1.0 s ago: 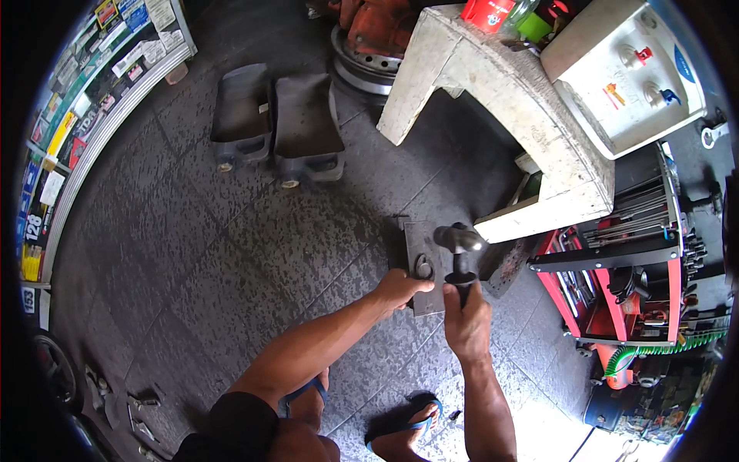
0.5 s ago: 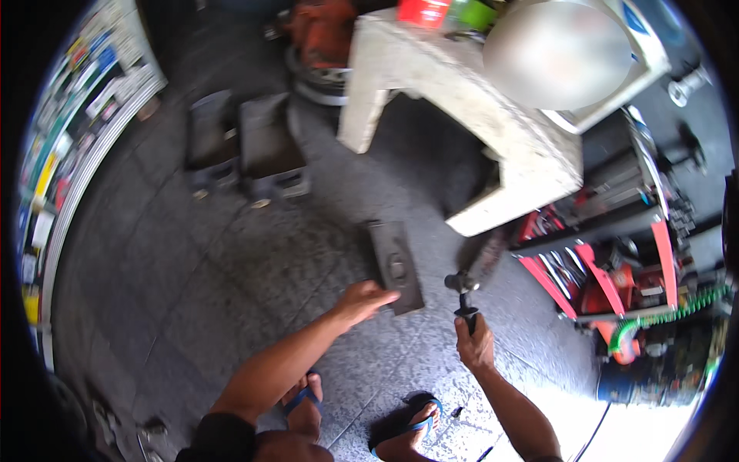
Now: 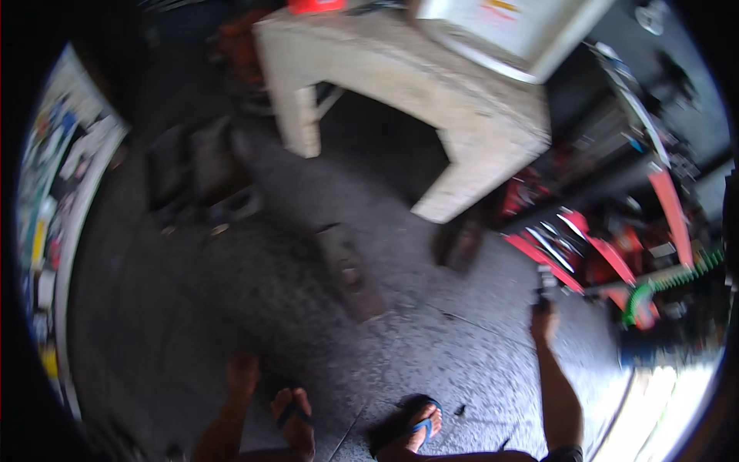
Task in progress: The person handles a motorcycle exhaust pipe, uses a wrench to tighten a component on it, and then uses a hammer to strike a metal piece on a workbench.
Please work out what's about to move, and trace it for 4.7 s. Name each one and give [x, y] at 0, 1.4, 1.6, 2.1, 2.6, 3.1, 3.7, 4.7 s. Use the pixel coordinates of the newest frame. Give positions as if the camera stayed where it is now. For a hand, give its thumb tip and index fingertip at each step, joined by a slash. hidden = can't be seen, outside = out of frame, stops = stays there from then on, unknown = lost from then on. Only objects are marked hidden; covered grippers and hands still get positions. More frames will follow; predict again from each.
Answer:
rectangular steel anvil block: [351, 273] [375, 269] [364, 272] [366, 271] [396, 119] hidden hidden hidden
black cut-open jerrycan drain pan: [223, 171] [223, 171] [223, 171] [223, 171] [223, 171] [223, 171] [223, 171] [361, 148]
left hand: [265, 353]/[264, 351] [300, 320]/[303, 320] [337, 307]/[338, 317] [375, 277]/[364, 307] [432, 102]/[439, 122] [464, 79]/[468, 91] [424, 185]/[426, 190] [376, 190]/[383, 206]
right hand: [548, 303]/[552, 301] [394, 307]/[416, 275] [403, 270]/[420, 237] [471, 86]/[484, 41] [475, 91]/[488, 31] [478, 99]/[500, 39] [485, 92]/[512, 52] [467, 87]/[487, 45]

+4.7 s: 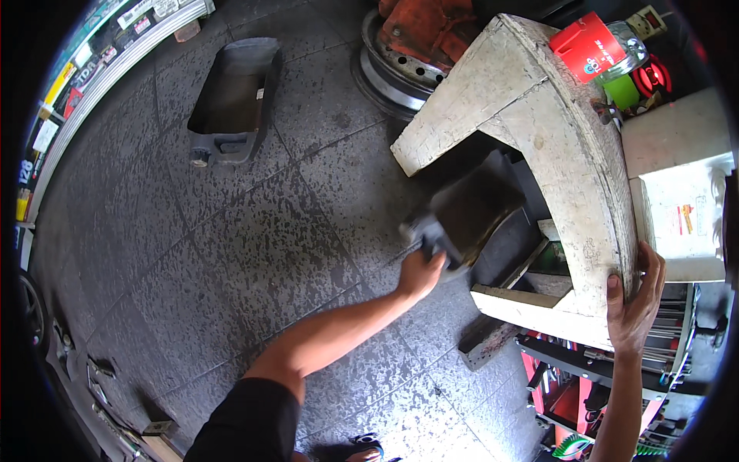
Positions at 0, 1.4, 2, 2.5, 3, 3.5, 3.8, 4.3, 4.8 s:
black cut-open jerrycan drain pan: [468, 215] [479, 171] stops
black jerrycan drain pan with white label: [233, 100] [243, 134] [500, 251] [513, 238] stops
long dark wooden block: [488, 343] [488, 343] [488, 343] [488, 343] [488, 343] [508, 341] [456, 396] [347, 381] [422, 279]
left hand: [440, 246]/[435, 263] [232, 197]/[234, 208] [456, 286]/[446, 301] [452, 294]/[441, 294] [275, 357]/[271, 358] [305, 372]/[300, 370] [332, 375]/[324, 374] [347, 364]/[341, 358] [425, 278]/[417, 265]
right hand: [613, 271]/[645, 239] [613, 268]/[644, 240] [614, 267]/[644, 238] [620, 265]/[649, 235] [444, 376]/[466, 371] [477, 350]/[497, 352] [447, 432]/[450, 404] [354, 435]/[396, 396] [648, 287]/[677, 257]

